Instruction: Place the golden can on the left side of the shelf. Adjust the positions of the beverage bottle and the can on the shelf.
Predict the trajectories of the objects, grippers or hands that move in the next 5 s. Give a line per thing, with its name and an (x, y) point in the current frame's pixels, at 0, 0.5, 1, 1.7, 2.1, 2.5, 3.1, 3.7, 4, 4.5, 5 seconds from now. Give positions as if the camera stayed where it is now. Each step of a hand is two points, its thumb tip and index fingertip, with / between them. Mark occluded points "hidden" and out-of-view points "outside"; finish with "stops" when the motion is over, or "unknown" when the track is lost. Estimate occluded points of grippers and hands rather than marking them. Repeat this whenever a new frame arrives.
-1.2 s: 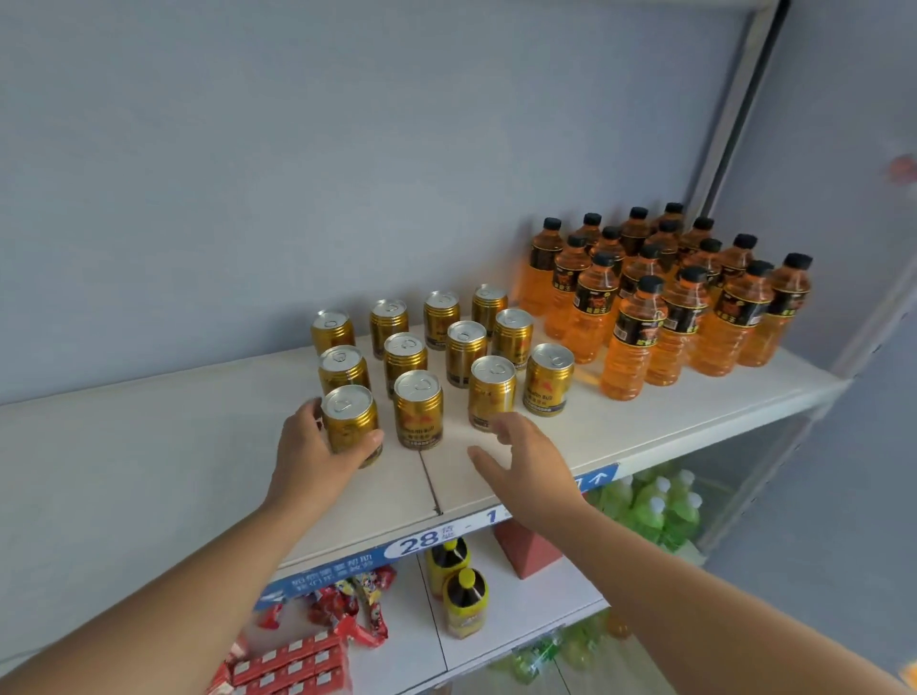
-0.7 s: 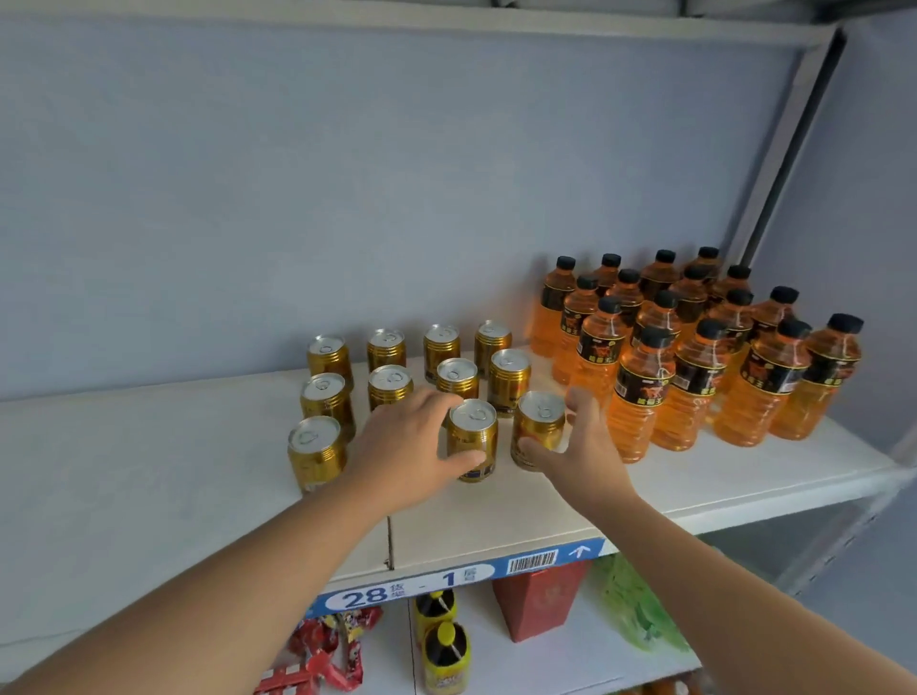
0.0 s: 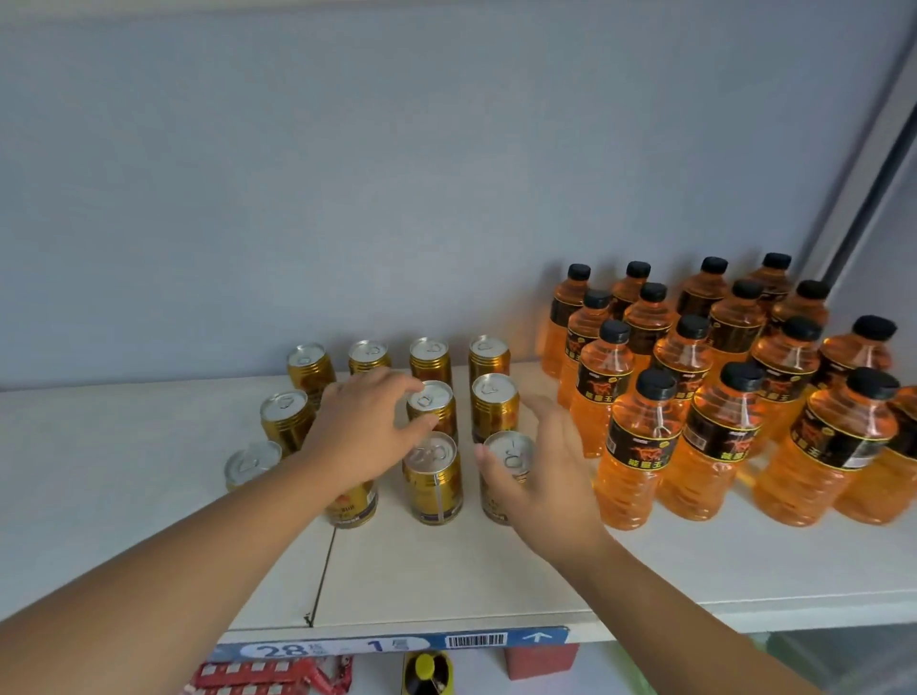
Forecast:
orange drink bottle with black cap: (638, 450) (638, 450) (638, 450) (638, 450) (638, 450) (638, 450) (638, 450) (626, 457) (626, 454) (625, 454) (621, 462)
left hand: (440, 410)/(424, 380) (443, 411)/(439, 380) (359, 393)/(348, 356) (308, 417)/(303, 389) (402, 367)/(398, 342) (641, 496)/(613, 440) (650, 498)/(593, 433) (639, 514)/(585, 450) (635, 503)/(590, 456) (630, 505)/(599, 462) (611, 291)/(606, 289)
right hand: (481, 446)/(523, 393) (484, 401)/(499, 388) (423, 377)/(437, 346) (341, 416)/(368, 394) (393, 403)/(404, 373) (709, 555)/(697, 516) (775, 444)/(761, 405) (594, 303)/(576, 280) (583, 300)/(578, 289) (626, 270)/(623, 268) (659, 292)/(651, 273)

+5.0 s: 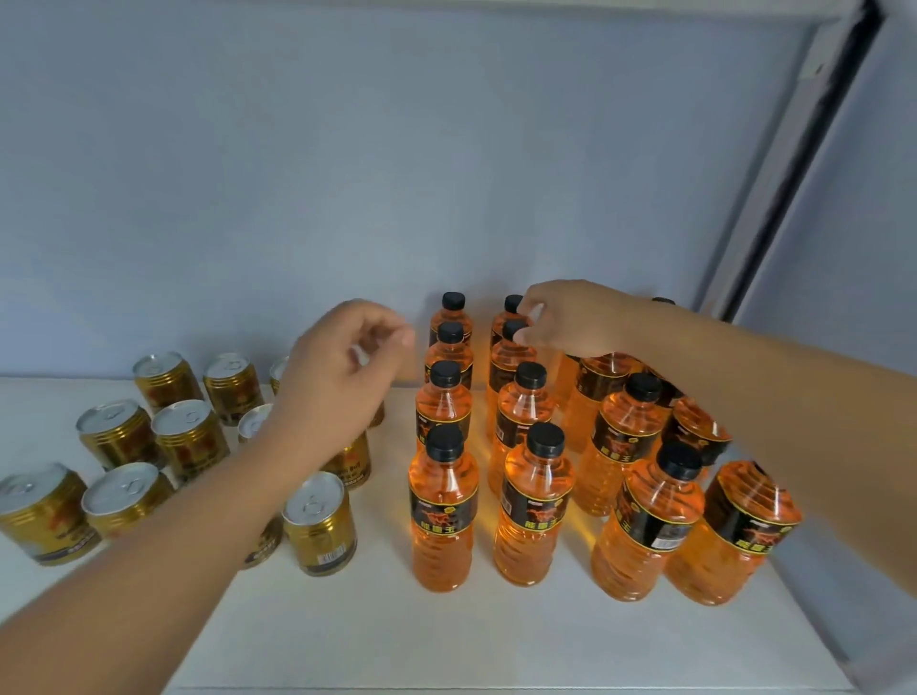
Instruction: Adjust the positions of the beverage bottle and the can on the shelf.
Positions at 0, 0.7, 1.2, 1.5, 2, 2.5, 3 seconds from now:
left hand: (405, 333)/(407, 330) (535, 379)/(538, 352) (552, 389)/(528, 393) (556, 393)/(526, 391) (729, 390)/(721, 354) (712, 430)/(726, 400) (723, 400)/(717, 365)
right hand: (514, 331)/(518, 309) (514, 338)/(506, 341) (569, 325)/(569, 320) (679, 290)/(672, 292) (815, 537)/(840, 477) (691, 568)/(733, 524) (703, 570)/(735, 522)

